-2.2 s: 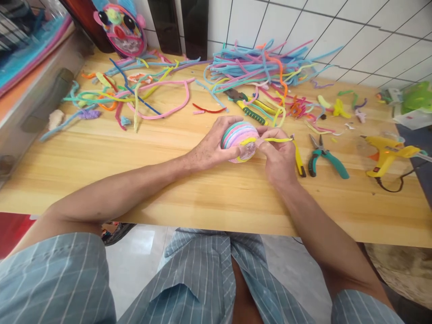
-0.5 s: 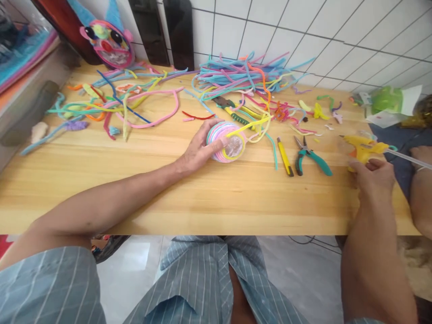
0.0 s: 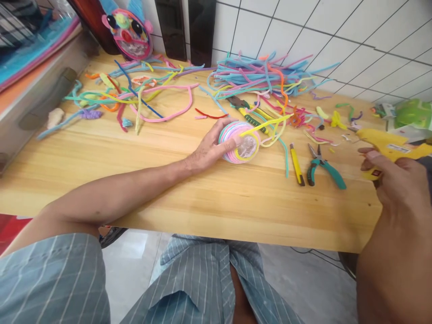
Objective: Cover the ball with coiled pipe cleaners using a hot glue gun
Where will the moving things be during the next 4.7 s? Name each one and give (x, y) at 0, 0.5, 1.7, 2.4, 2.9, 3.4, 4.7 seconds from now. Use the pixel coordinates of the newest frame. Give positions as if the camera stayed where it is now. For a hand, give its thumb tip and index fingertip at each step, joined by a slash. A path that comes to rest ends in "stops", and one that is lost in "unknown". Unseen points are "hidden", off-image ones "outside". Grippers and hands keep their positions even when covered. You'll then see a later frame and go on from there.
yellow hot glue gun: (391, 148) (297, 162) (271, 173) stops
yellow pipe cleaner: (261, 127) (247, 110) (243, 109) (244, 108) stops
left hand: (241, 141)/(237, 123) (231, 130)/(229, 117) (231, 134)/(226, 120) stops
right hand: (355, 143)/(371, 164) (279, 166)/(280, 162) (274, 171)/(266, 167) (270, 174)/(267, 167) stops

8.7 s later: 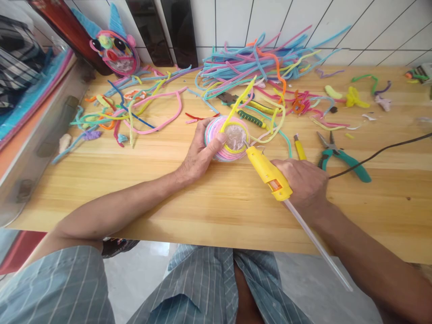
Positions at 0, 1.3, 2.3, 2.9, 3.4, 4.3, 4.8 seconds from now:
ball wrapped in pastel pipe cleaners: (227, 139) (234, 145) stops
yellow hot glue gun: (269, 174) (282, 172) (284, 165) stops
yellow pipe cleaner: (236, 108) (260, 133) (253, 141) (251, 138) stops
left hand: (222, 138)/(219, 122) (236, 161)/(230, 125) (235, 173)/(227, 124) stops
right hand: (272, 169)/(265, 167) (269, 174)/(269, 173) (268, 171)/(273, 172) (266, 171)/(277, 176) stops

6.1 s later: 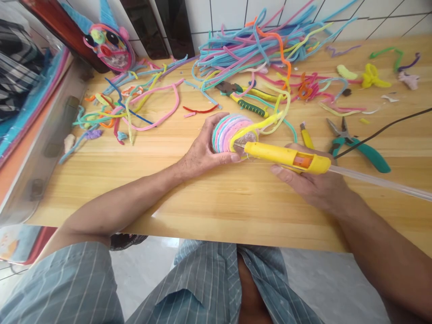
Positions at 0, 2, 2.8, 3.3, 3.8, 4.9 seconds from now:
yellow hot glue gun: (288, 157) hidden (428, 145) stops
yellow pipe cleaner: (252, 128) (254, 124) (265, 119) (269, 127) (265, 129) (264, 129)
left hand: (235, 167)/(227, 114) (241, 160)/(231, 116) (244, 160)/(236, 116) (246, 159)/(241, 117) (244, 157)/(241, 117) (235, 144)/(241, 120)

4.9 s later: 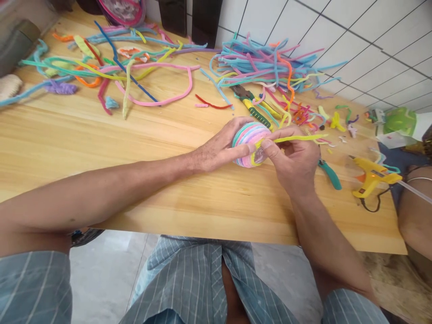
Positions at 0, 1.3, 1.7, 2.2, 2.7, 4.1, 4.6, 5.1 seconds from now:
yellow pipe cleaner: (283, 140) (282, 140) (282, 141) (280, 143) (280, 143) (280, 142) (269, 144) (264, 144)
left hand: (257, 146)/(257, 125) (256, 139)/(258, 126) (257, 141)/(257, 125) (256, 145)/(257, 126) (261, 155)/(257, 127) (261, 150)/(253, 128) (258, 150)/(253, 126) (257, 150)/(251, 125)

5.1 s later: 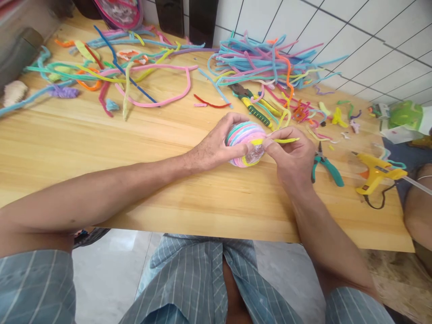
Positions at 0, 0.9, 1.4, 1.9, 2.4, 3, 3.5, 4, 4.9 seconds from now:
yellow pipe cleaner: (263, 141) (260, 140) (259, 142) (257, 139) (258, 141) (257, 136) (255, 134) (255, 136) (254, 138)
left hand: (255, 148)/(250, 124) (254, 146)/(247, 121) (259, 145)/(246, 124) (250, 143)/(245, 118) (255, 143)/(245, 122) (254, 138)/(243, 120) (250, 136)/(242, 122) (254, 137)/(242, 121) (251, 136)/(238, 123)
right hand: (259, 137)/(266, 141) (262, 139)/(268, 143) (258, 139)/(265, 146) (259, 140)/(264, 141) (255, 141)/(263, 143) (259, 141)/(261, 142) (261, 140)/(254, 141) stops

